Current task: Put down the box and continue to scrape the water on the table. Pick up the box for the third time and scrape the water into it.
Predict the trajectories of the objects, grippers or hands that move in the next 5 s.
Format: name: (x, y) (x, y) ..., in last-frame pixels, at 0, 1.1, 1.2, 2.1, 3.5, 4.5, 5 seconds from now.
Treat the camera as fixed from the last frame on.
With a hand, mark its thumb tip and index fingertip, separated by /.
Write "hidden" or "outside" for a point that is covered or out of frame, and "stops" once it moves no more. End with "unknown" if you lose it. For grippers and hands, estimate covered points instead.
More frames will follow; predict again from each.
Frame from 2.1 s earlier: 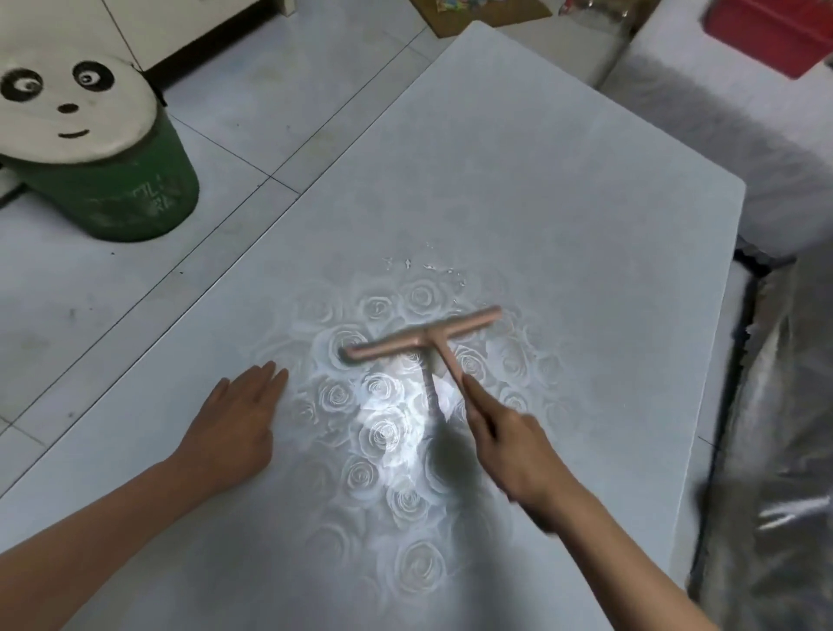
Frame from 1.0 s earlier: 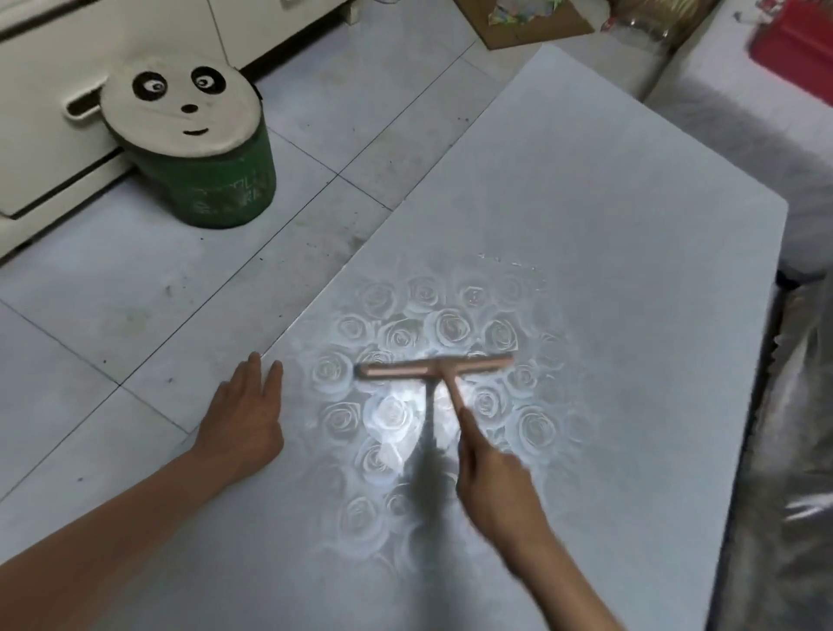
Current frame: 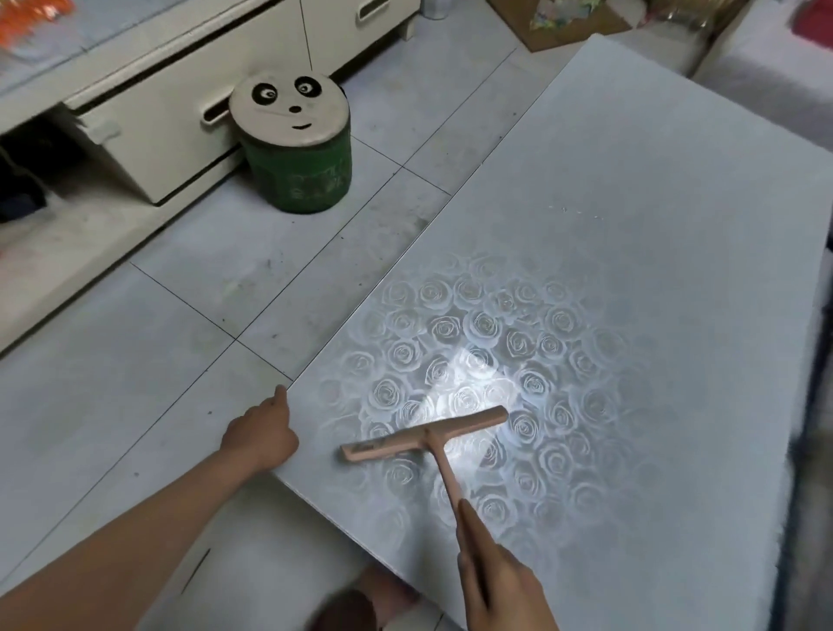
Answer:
pink squeegee with gray handle: (448, 479) (382, 306) (384, 299) (457, 240) (526, 130) outside outside
left hand: (281, 429)/(276, 380) (271, 389)/(289, 386) (271, 378)/(292, 379) (355, 285)/(368, 295) (432, 186)/(441, 192) (282, 29)/(296, 43) outside
right hand: (457, 533)/(483, 469) (371, 343)/(386, 291) (375, 332)/(388, 283) (444, 277)/(464, 239) (514, 146)/(535, 121) outside outside

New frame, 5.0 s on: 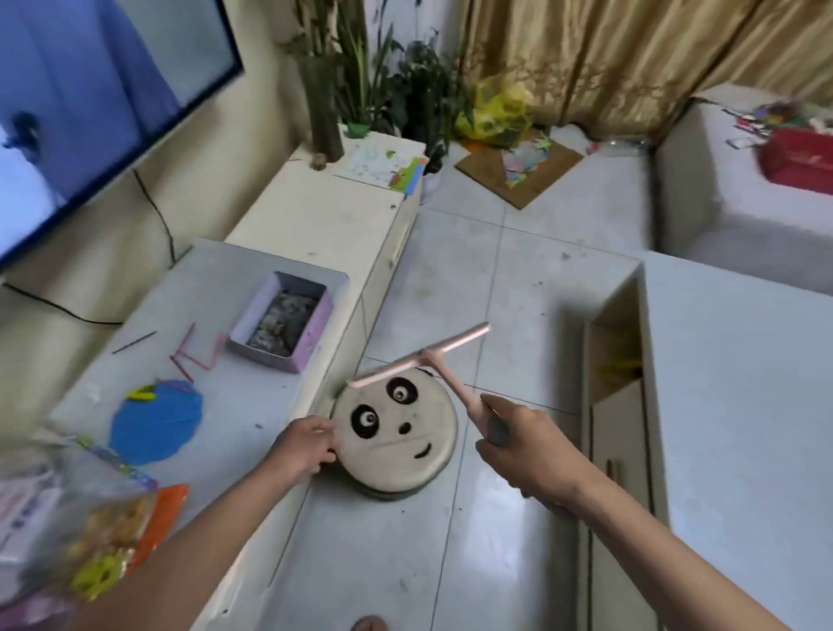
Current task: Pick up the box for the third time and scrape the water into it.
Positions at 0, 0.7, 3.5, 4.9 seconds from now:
pink squeegee with gray handle: (457, 385) (385, 289) (832, 519) (816, 466)
purple rectangular box with food scraps: (282, 321) (282, 314) (618, 422) (619, 410)
left hand: (333, 442)/(336, 429) (277, 331)/(274, 351) (626, 467)/(628, 465) (634, 452)/(631, 445)
right hand: (490, 437)/(482, 431) (416, 315)/(408, 312) outside outside

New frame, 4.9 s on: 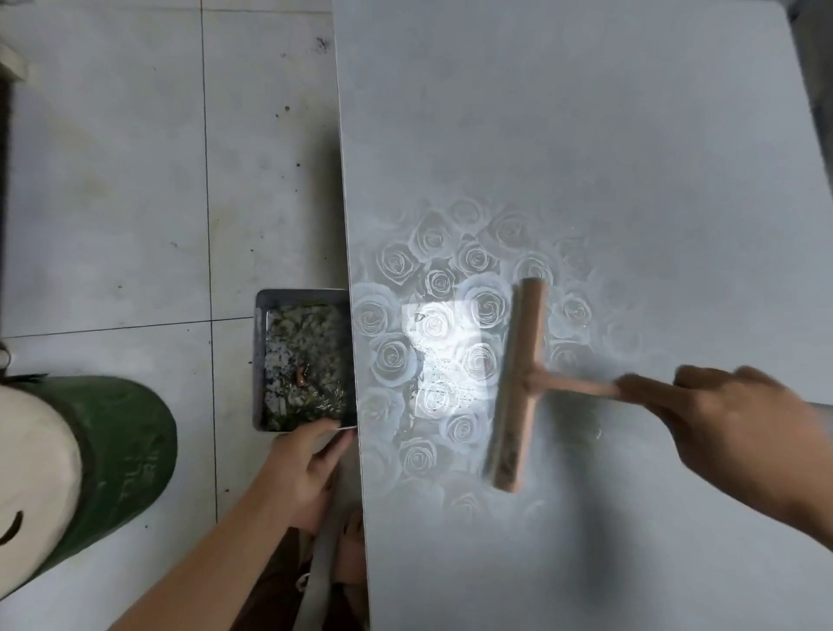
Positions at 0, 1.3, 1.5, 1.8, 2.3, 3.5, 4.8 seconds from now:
pink squeegee with gray handle: (586, 386) (415, 357) (438, 366) (449, 357) (511, 411) (462, 408) (479, 357)
purple rectangular box with food scraps: (306, 360) (310, 368) (311, 369) (312, 368) (308, 377) (305, 378) (310, 363)
left hand: (342, 421)/(338, 409) (340, 435)/(331, 419) (342, 434)/(334, 416) (342, 435)/(333, 417) (340, 445)/(330, 433) (340, 441)/(345, 438) (334, 435)/(324, 413)
right hand: (670, 431)/(628, 397) (480, 354)/(449, 342) (529, 384)/(480, 368) (536, 382)/(485, 360) (592, 464)/(554, 423) (510, 429)/(482, 390) (573, 400)/(507, 360)

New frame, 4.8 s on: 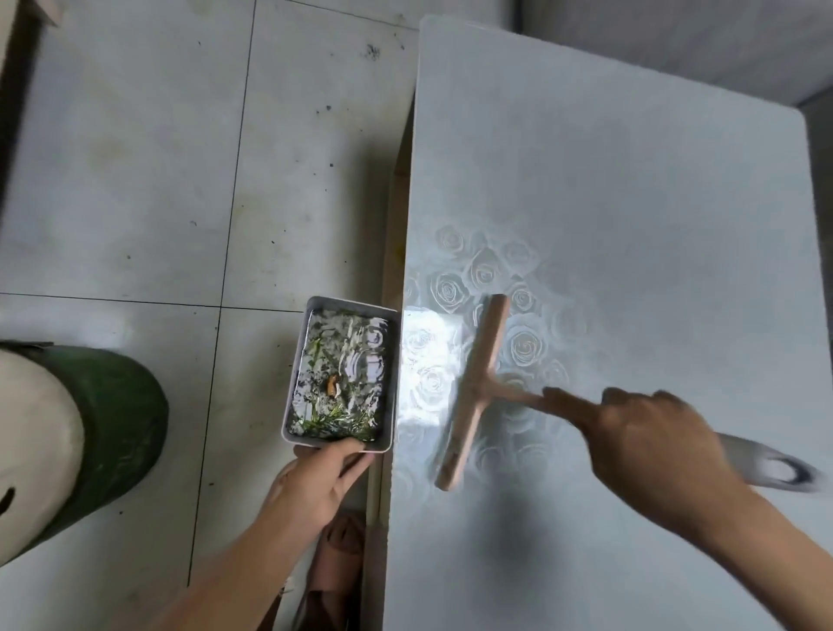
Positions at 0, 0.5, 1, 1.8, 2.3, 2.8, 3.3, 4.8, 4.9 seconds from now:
pink squeegee with gray handle: (531, 399) (455, 415) (602, 447) (578, 421) (490, 388) (535, 407) (496, 397) (455, 388) (441, 387)
purple rectangular box with food scraps: (342, 373) (340, 373) (341, 371) (342, 364) (345, 367) (343, 361) (343, 356) (344, 337) (341, 336)
left hand: (359, 449)/(349, 425) (367, 447)/(359, 428) (366, 444)/(355, 425) (367, 436)/(360, 412) (370, 440)/(364, 421) (368, 434)/(362, 408) (363, 428)/(367, 411) (364, 411)/(363, 388) (363, 408)/(363, 389)
right hand: (619, 454)/(559, 407) (514, 422)/(466, 381) (637, 506)/(629, 485) (619, 448)/(616, 445) (570, 440)/(512, 380) (607, 451)/(545, 395) (583, 444)/(514, 388) (544, 447)/(471, 400) (515, 406)/(439, 371)

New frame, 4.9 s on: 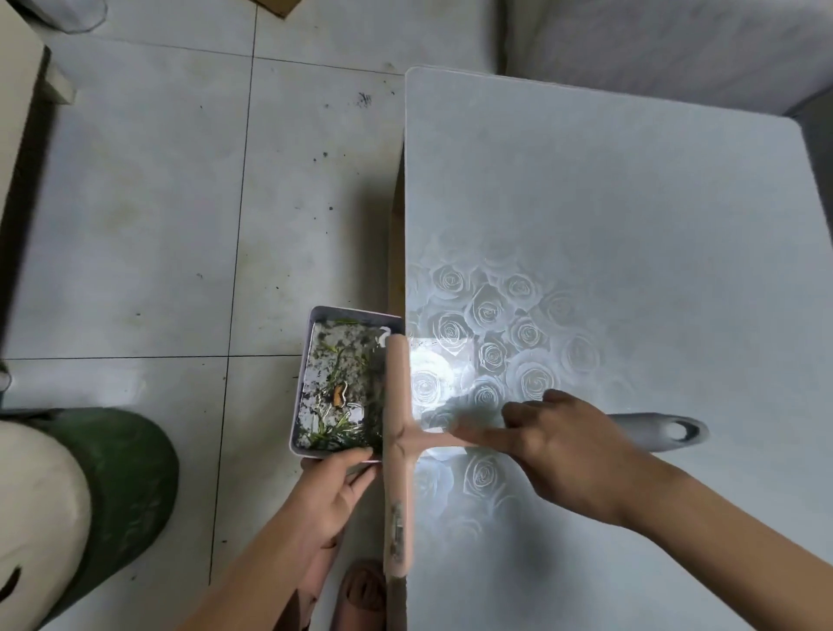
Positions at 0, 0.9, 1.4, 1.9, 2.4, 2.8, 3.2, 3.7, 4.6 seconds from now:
pink squeegee with gray handle: (450, 440) (443, 433) (450, 436) (444, 420) (542, 394) (532, 390) (457, 376) (455, 333) (396, 272)
purple rectangular box with food scraps: (345, 385) (342, 376) (343, 377) (344, 378) (346, 377) (351, 369) (339, 361) (346, 334) (315, 336)
left hand: (373, 460)/(371, 440) (364, 452)/(362, 420) (368, 457)/(364, 425) (373, 457)/(375, 434) (367, 454)/(364, 423) (381, 441)/(371, 411) (370, 435)/(379, 425) (377, 408)/(381, 396) (329, 404)/(328, 389)
right hand: (530, 456)/(446, 423) (509, 431)/(429, 404) (514, 429)/(438, 394) (501, 415)/(429, 383) (589, 426)/(540, 383) (589, 421)/(547, 385) (508, 380)/(462, 343) (495, 341)/(457, 301) (439, 300)/(404, 245)

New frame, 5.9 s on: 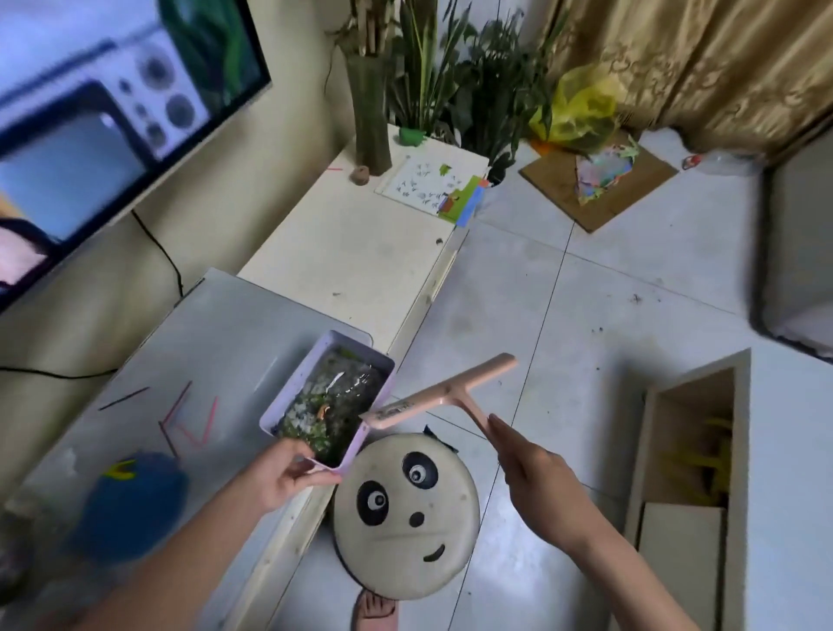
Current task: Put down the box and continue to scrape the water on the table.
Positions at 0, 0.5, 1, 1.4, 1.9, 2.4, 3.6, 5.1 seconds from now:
pink squeegee with gray handle: (478, 416) (400, 399) (434, 400) (615, 439) outside outside outside outside
purple rectangular box with food scraps: (329, 401) (291, 385) (291, 387) (291, 387) hidden hidden hidden hidden
left hand: (309, 466)/(314, 452) (271, 439)/(272, 438) (281, 449)/(290, 446) (509, 449)/(513, 448) outside outside (748, 349)/(759, 335) (771, 371)/(790, 354)
right hand: (509, 453)/(484, 419) (425, 431)/(400, 404) (450, 438)/(437, 397) (634, 504)/(621, 439) outside outside outside outside

